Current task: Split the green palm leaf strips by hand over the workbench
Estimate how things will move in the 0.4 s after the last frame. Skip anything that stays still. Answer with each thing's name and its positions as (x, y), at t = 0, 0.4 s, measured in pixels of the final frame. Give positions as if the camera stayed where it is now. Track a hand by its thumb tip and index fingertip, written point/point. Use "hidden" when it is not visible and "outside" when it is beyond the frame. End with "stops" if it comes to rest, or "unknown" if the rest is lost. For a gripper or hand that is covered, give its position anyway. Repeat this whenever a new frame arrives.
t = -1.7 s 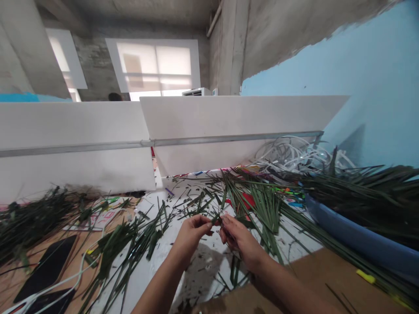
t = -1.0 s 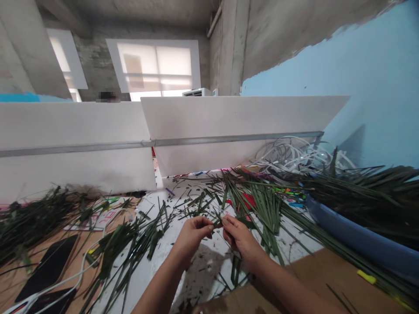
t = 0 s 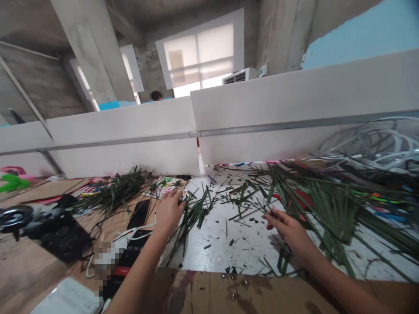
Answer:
pink thread snips: (273, 215) (272, 228)
left hand: (184, 201)/(185, 193) (231, 213)/(235, 207)
right hand: (265, 214)/(266, 218) (272, 234)/(264, 226)

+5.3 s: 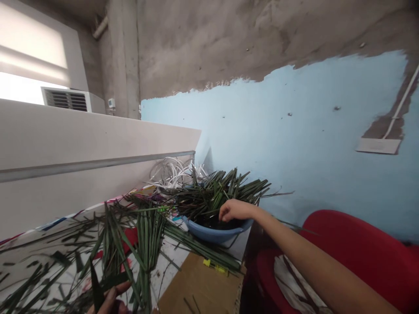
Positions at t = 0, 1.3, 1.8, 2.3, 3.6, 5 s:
long green palm leaf: hidden (237, 176) (230, 173) (190, 252) outside outside
right hand: (224, 219)/(219, 219) (235, 180)/(233, 182) (224, 168)/(221, 168) (178, 175)/(178, 175) outside outside

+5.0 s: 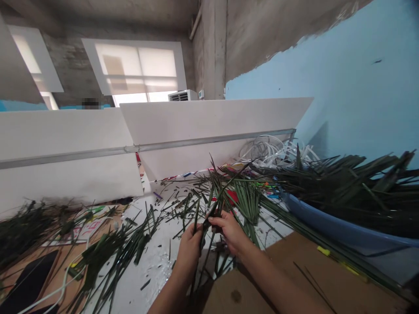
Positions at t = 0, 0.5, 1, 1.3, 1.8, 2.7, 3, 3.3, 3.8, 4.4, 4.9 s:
long green palm leaf: (206, 227) (218, 220) (222, 221) (217, 222) (212, 217) (211, 219) (209, 218) (210, 218) (207, 222) (206, 222) (203, 225)
narrow green palm leaf strip: hidden hidden hidden hidden (208, 237) (214, 239) (213, 242) (211, 241) (218, 243) stops
short tapered palm leaf piece: (196, 218) (207, 220) (205, 227) (204, 223) (202, 218) (201, 221) (197, 220) (197, 221) (197, 222) (195, 219) (192, 221)
left hand: (205, 224)/(204, 232) (216, 230)/(209, 237) (215, 233)/(207, 238) (207, 233)/(201, 239) (205, 225)/(205, 234) (207, 225)/(204, 237) (206, 221)/(202, 234) (207, 225)/(203, 233) (209, 229)/(202, 234) (206, 226)/(202, 231) (206, 230)/(201, 234)
right hand: (209, 219)/(208, 217) (226, 203)/(228, 203) (241, 195)/(241, 197) (240, 193)/(238, 192) (213, 214)/(210, 211) (215, 208)/(217, 206) (214, 213)/(215, 206) (218, 210)/(217, 205) (211, 212)/(212, 215) (210, 214)/(211, 216) (210, 215)/(210, 217)

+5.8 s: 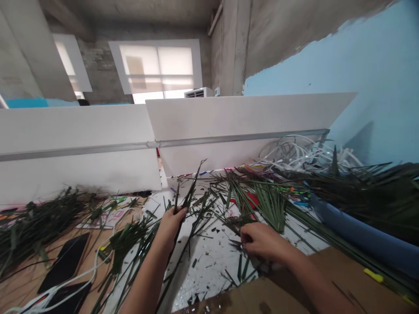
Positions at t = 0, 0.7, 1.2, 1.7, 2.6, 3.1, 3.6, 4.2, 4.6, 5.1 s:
pink thread snips: (241, 246) (238, 230) (239, 229) (238, 226) (237, 225) (252, 213) (248, 218) (247, 218) (247, 217) (252, 216)
long green palm leaf: (185, 207) (214, 216) (223, 222) (221, 222) (220, 225) (223, 232) (226, 227) (226, 225) (227, 225) (235, 232)
short tapered palm leaf piece: (176, 201) (204, 212) (212, 218) (212, 217) (212, 217) (214, 218) (216, 219) (213, 217) (214, 216) (225, 225)
left hand: (190, 208)/(183, 214) (218, 220)/(211, 224) (227, 227)/(220, 229) (226, 228)/(219, 230) (228, 228)/(220, 232) (225, 238)/(222, 240) (231, 231)/(229, 237) (230, 223)/(221, 229) (230, 223)/(223, 231) (240, 241)/(232, 242)
right hand: (250, 246)/(247, 245) (233, 216)/(227, 227) (228, 222)/(229, 229) (227, 222)/(231, 230) (229, 218)/(231, 229) (241, 212)/(244, 213) (233, 216)/(236, 220) (232, 220)/(237, 221) (233, 218)/(239, 221) (239, 213)/(244, 215)

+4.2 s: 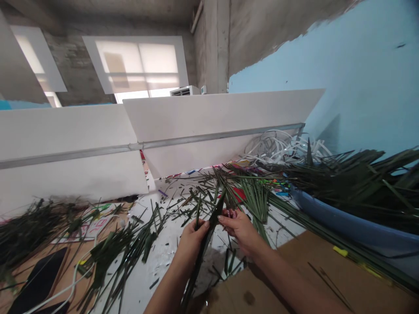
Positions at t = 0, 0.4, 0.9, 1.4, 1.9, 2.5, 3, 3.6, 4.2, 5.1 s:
pink thread snips: (230, 215) (230, 214) (235, 211) (207, 245) (219, 223) (217, 229) (214, 226) (215, 232) (206, 227) (206, 227)
long green palm leaf: (211, 223) (212, 223) (220, 230) (191, 218) (115, 192) (202, 221) (204, 226) (209, 223) (219, 225) (222, 217)
short tapered palm leaf piece: (198, 217) (199, 216) (209, 225) (172, 204) (77, 193) (180, 214) (187, 216) (199, 223) (199, 226) (198, 231)
left hand: (214, 221)/(207, 228) (214, 221)/(209, 229) (224, 238)/(217, 239) (193, 210)/(188, 215) (127, 192)/(124, 196) (201, 217)/(198, 222) (205, 218)/(207, 219) (209, 227)/(210, 233) (196, 218)/(190, 207) (218, 225)/(219, 237)
right hand: (217, 217)/(223, 218) (217, 216)/(224, 218) (223, 211)/(228, 212) (201, 249)/(204, 256) (221, 243)/(217, 244) (204, 239)/(214, 239) (206, 231)/(213, 237) (213, 221)/(214, 221) (220, 213)/(222, 219) (220, 214)/(222, 220)

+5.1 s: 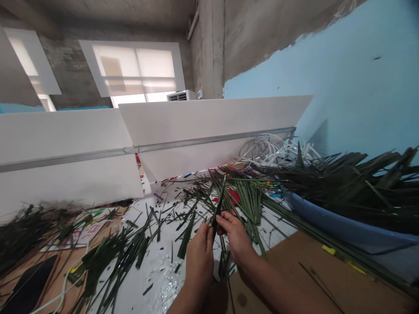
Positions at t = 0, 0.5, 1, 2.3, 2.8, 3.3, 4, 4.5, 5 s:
long green palm leaf: (216, 220) (233, 220) (239, 224) (223, 215) (229, 222) (218, 216) (214, 218) (211, 221) (209, 222)
left hand: (212, 228)/(213, 239) (229, 238)/(230, 250) (228, 241)/(226, 252) (217, 233)/(216, 241) (221, 239)/(219, 248) (208, 229)/(208, 237) (206, 226)/(207, 231) stops
right hand: (214, 217)/(216, 223) (238, 199)/(238, 203) (251, 192)/(251, 201) (216, 216)/(218, 216) (235, 198)/(232, 204) (218, 213)/(216, 211) (212, 219)/(214, 222) (207, 227)/(205, 228) (210, 223)/(211, 227)

